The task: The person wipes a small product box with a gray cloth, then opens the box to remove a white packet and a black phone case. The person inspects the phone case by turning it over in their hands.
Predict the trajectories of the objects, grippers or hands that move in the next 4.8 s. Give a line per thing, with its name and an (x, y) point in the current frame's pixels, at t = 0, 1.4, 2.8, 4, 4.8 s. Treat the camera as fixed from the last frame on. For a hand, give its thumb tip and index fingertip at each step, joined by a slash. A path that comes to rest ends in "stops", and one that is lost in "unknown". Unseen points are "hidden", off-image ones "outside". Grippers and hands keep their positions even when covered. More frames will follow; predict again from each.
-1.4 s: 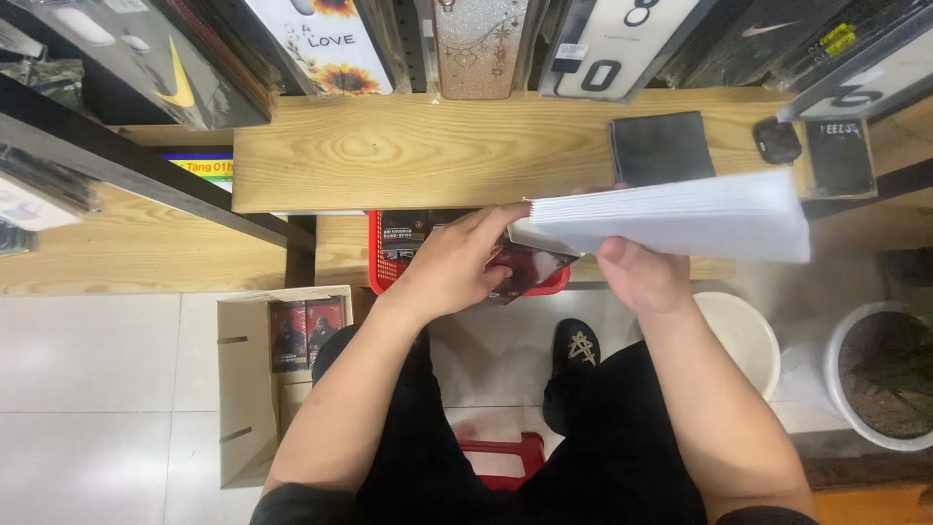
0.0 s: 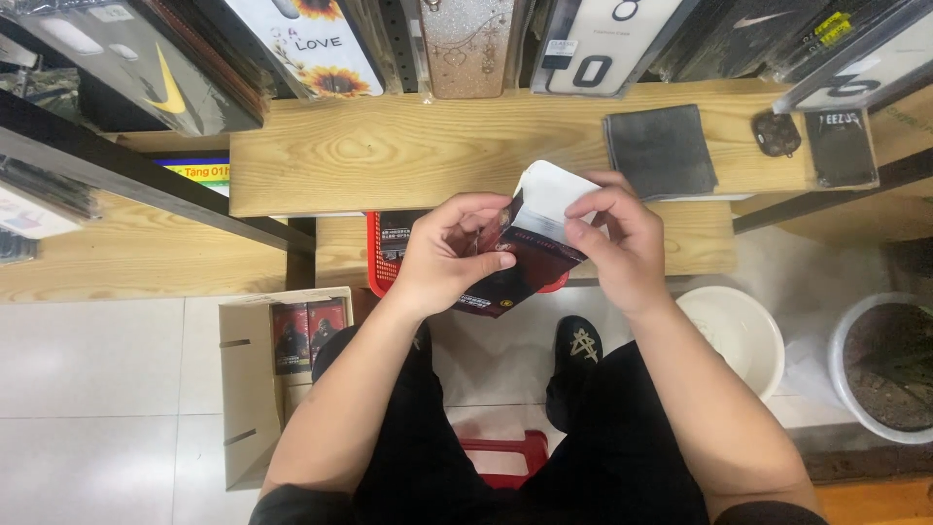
red and black tempered glass box: (519, 270) (529, 299) (526, 307) (507, 227) (452, 290)
left hand: (521, 264)/(508, 200) (507, 250)/(526, 235) (520, 252)/(518, 251) (541, 250)/(470, 165) (400, 238)/(455, 224)
right hand: (566, 223)/(570, 219) (579, 249)/(559, 236) (552, 242)/(549, 245) (516, 244)/(509, 236) (687, 166)/(694, 193)

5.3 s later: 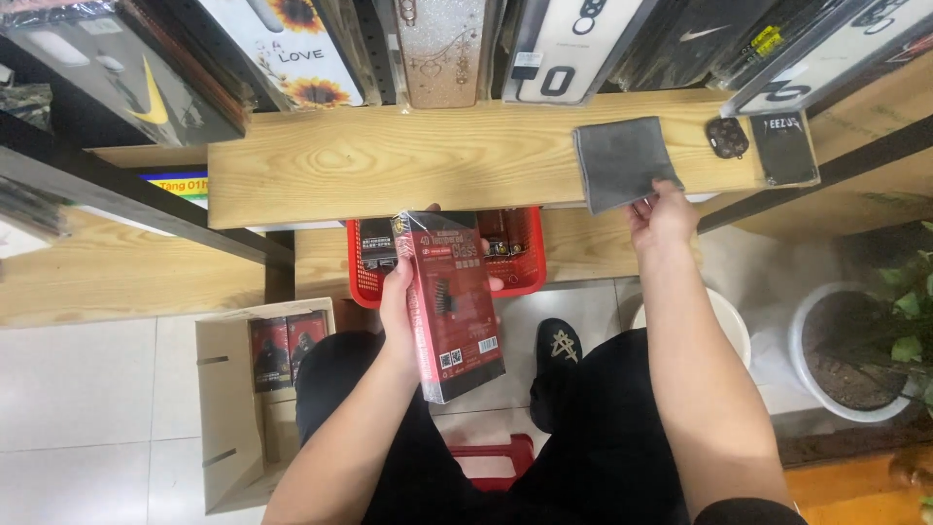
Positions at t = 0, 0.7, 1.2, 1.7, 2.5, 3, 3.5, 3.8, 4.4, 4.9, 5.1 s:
red and black tempered glass box: (449, 303) (451, 304) (439, 302) (437, 311) (404, 312) (394, 321) (369, 332) (375, 303) (403, 307) (438, 310) (442, 311)
gray cloth: (625, 163) (637, 179) (540, 221) (523, 264) (485, 234) (482, 243) (475, 271) (482, 231) (500, 233) (531, 248) (527, 244)
left hand: (408, 254)/(461, 230) (402, 240)/(467, 234) (401, 256)/(431, 202) (394, 285)/(440, 202) (360, 337)/(390, 216) (336, 338)/(376, 219) (314, 338)/(365, 218) (313, 306)/(360, 200) (352, 305)/(393, 207) (411, 306)/(437, 209) (421, 322)/(452, 220)
right hand: (657, 180)/(668, 189) (657, 173)/(677, 176) (572, 210)/(580, 194) (533, 275)/(551, 251) (499, 240)/(515, 227) (498, 247)/(499, 231) (510, 258)/(468, 267) (525, 256)/(518, 235) (534, 240)/(540, 220) (537, 233)/(549, 213) (517, 258)/(524, 216)

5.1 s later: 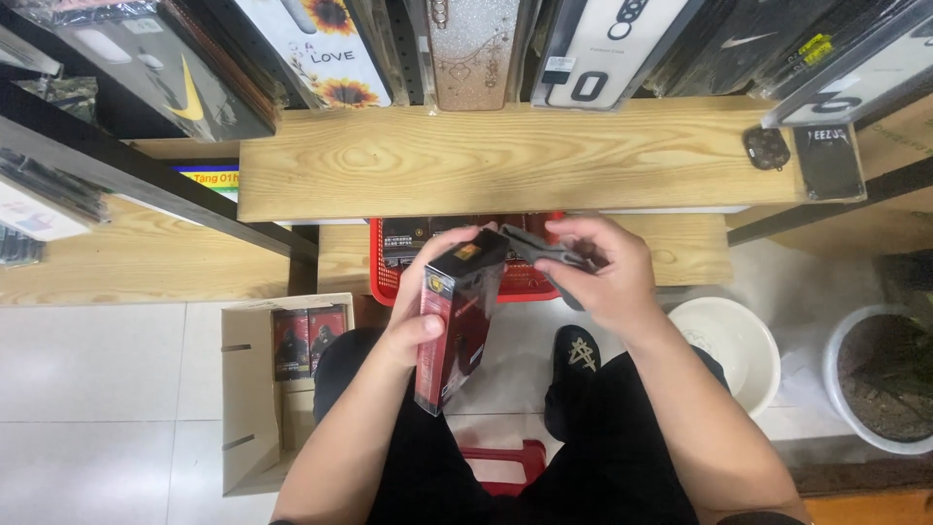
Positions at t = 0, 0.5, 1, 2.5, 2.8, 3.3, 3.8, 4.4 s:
red and black tempered glass box: (461, 318) (464, 334) (423, 285) (443, 279) (475, 335) (514, 343) (435, 269) (507, 343)
gray cloth: (551, 254) (543, 301) (480, 290) (453, 328) (493, 285) (535, 242) (451, 341) (515, 256)
left hand: (440, 328)/(475, 226) (439, 340)/(499, 244) (380, 215)/(422, 206) (391, 235)/(429, 197) (453, 265)/(495, 231) (507, 290)/(541, 264) (373, 231)/(422, 222) (495, 285)/(538, 304)
right hand: (540, 267)/(549, 224) (527, 298)/(518, 269) (479, 352)/(492, 347) (434, 406)/(412, 345) (459, 363)/(461, 283) (563, 243)/(517, 233) (427, 420)/(406, 357) (522, 286)/(511, 217)

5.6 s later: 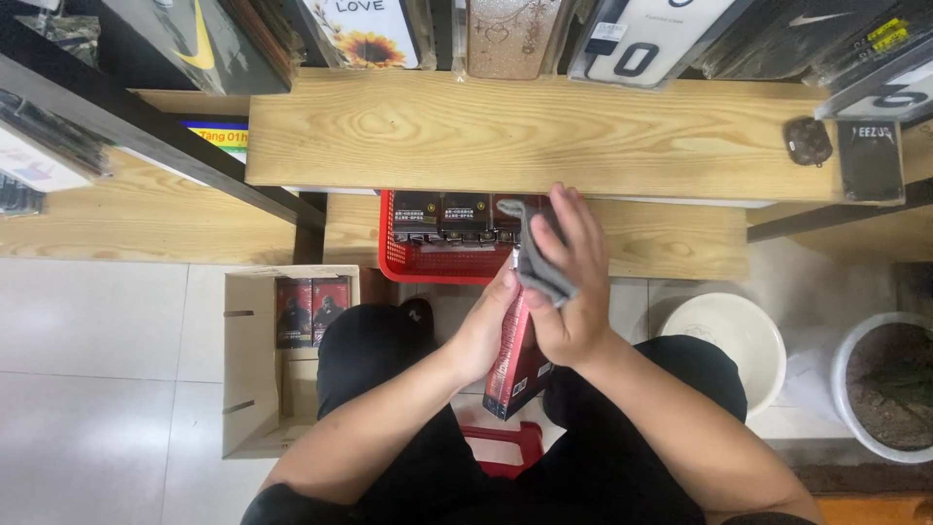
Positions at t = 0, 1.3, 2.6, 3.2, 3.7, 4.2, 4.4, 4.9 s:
red and black tempered glass box: (518, 335) (500, 331) (423, 251) (521, 311) (426, 249) (499, 300) (512, 309) (440, 250)
gray cloth: (536, 254) (519, 268) (489, 319) (590, 234) (486, 302) (538, 277) (565, 250) (514, 316)
left hand: (519, 269)/(550, 234) (491, 253)/(535, 230) (386, 209)/(416, 213) (515, 264)/(525, 250) (389, 193)/(419, 199) (493, 238)/(506, 243) (521, 257)/(527, 263) (395, 201)/(443, 200)
right hand: (530, 294)/(535, 215) (491, 331)/(488, 259) (508, 368)/(484, 302) (622, 224)/(581, 190) (497, 358)/(475, 292) (539, 320)/(538, 252) (567, 300)/(569, 231) (541, 398)/(502, 330)

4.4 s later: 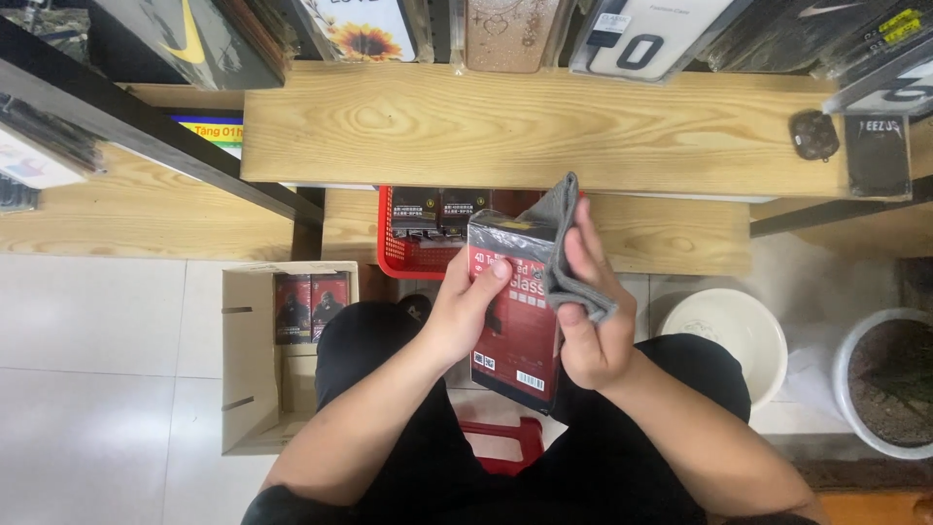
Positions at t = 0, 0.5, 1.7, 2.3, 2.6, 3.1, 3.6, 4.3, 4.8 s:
red and black tempered glass box: (515, 311) (440, 249) (543, 308) (462, 242) (496, 290) (526, 316) (446, 255) (472, 255) (511, 322)
gray cloth: (569, 251) (516, 318) (595, 209) (484, 305) (519, 272) (586, 247) (468, 351) (476, 335) (539, 256)
left hand: (523, 257)/(529, 263) (394, 199)/(444, 198) (511, 261)/(549, 264) (403, 215)/(482, 207) (482, 240)/(535, 230) (532, 281)/(541, 230) (405, 215)/(460, 238) (441, 216)/(464, 217) (514, 249)/(522, 246)
right hand: (571, 302)/(573, 231) (544, 403)/(504, 333) (620, 228)/(597, 189) (441, 382)/(423, 321) (491, 337)/(479, 266) (617, 175)/(580, 185) (487, 436)/(441, 374) (479, 419)/(445, 355) (542, 313)/(514, 257)

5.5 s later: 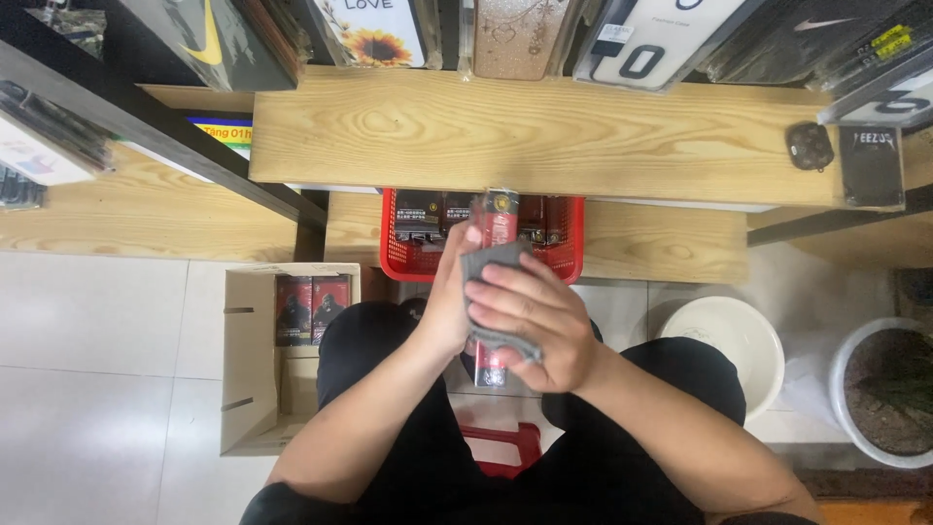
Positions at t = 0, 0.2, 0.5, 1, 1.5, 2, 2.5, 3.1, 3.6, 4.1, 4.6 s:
red and black tempered glass box: (494, 289) (515, 322) (499, 280) (458, 249) (507, 298) (435, 238) (524, 302) (458, 236) (510, 314) (530, 300) (484, 250)
gray cloth: (497, 299) (546, 251) (576, 257) (490, 293) (548, 248) (469, 328) (575, 228) (519, 278) (544, 259) (594, 234) (495, 295)
left hand: (467, 225)/(495, 232) (522, 247)/(532, 248) (482, 224)/(496, 232) (435, 217)/(437, 201) (508, 248)/(488, 218) (396, 198)/(429, 218) (527, 264)/(506, 227) (435, 234)/(452, 201) (515, 246)/(545, 220) (525, 252)/(537, 216) (451, 215)/(504, 225)
right hand: (499, 356)/(468, 314) (543, 299)/(519, 253) (612, 262)/(567, 219) (487, 347)/(472, 292) (539, 292)/(534, 237) (481, 391)/(458, 332) (584, 266)/(571, 208) (517, 379)/(492, 301) (504, 326)/(509, 251) (635, 227)/(604, 229) (460, 364)/(448, 299)

